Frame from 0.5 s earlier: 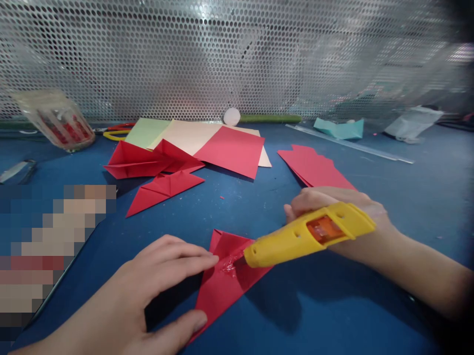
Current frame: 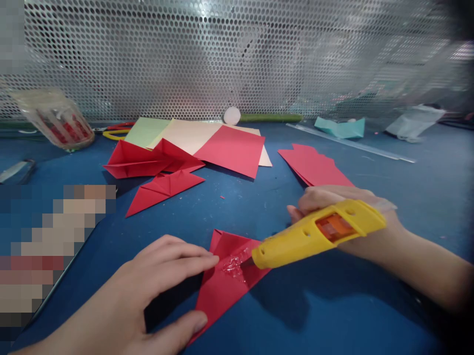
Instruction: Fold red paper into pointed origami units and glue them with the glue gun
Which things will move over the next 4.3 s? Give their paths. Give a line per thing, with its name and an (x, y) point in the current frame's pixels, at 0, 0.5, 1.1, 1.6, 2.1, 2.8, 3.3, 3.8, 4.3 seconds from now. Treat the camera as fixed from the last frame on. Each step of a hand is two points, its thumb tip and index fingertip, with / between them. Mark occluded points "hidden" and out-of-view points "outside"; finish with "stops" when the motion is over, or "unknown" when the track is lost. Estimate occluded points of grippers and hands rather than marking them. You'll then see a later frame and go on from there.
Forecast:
yellow hot glue gun: (324, 230) (319, 211) (313, 247) (341, 154) (349, 158) (363, 165) stops
left hand: (195, 293)/(226, 262) (197, 296)/(224, 264) (199, 295)/(228, 255) (198, 297)/(223, 264) (191, 289)/(231, 276) (173, 282)/(218, 281) (173, 277)/(217, 281) (202, 300)/(225, 281) (213, 310)/(237, 283)
right hand: (287, 210)/(296, 218) (281, 207)/(290, 207) (290, 215)/(280, 220) (305, 165)/(312, 162) unknown

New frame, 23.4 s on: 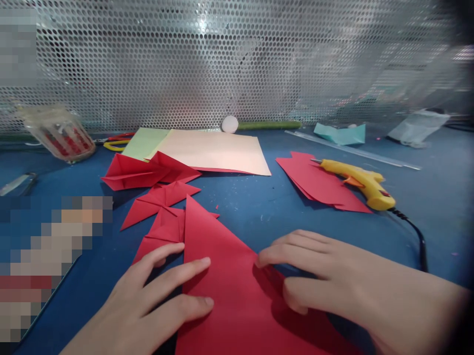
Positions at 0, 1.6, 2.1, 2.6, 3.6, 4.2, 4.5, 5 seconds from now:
red paper sheet: (237, 296) (233, 268) (233, 267) (226, 267) (231, 269) stops
right hand: outside/(296, 330) (268, 300)/(244, 306) (282, 301)/(241, 311) (278, 310)/(232, 320) (283, 309)/(256, 294) (285, 314)/(258, 285) (279, 302)/(242, 248) (277, 271)/(290, 293)

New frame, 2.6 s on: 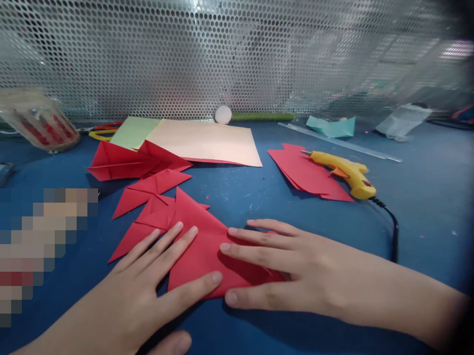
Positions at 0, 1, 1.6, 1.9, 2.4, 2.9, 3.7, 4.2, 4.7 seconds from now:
right hand: (260, 292)/(218, 303) (264, 291)/(241, 279) (266, 295)/(243, 270) (261, 284)/(230, 236) (262, 257)/(273, 276) (256, 277)/(278, 281) (263, 294)/(276, 279) (266, 290)/(281, 288) (278, 302)/(280, 281)

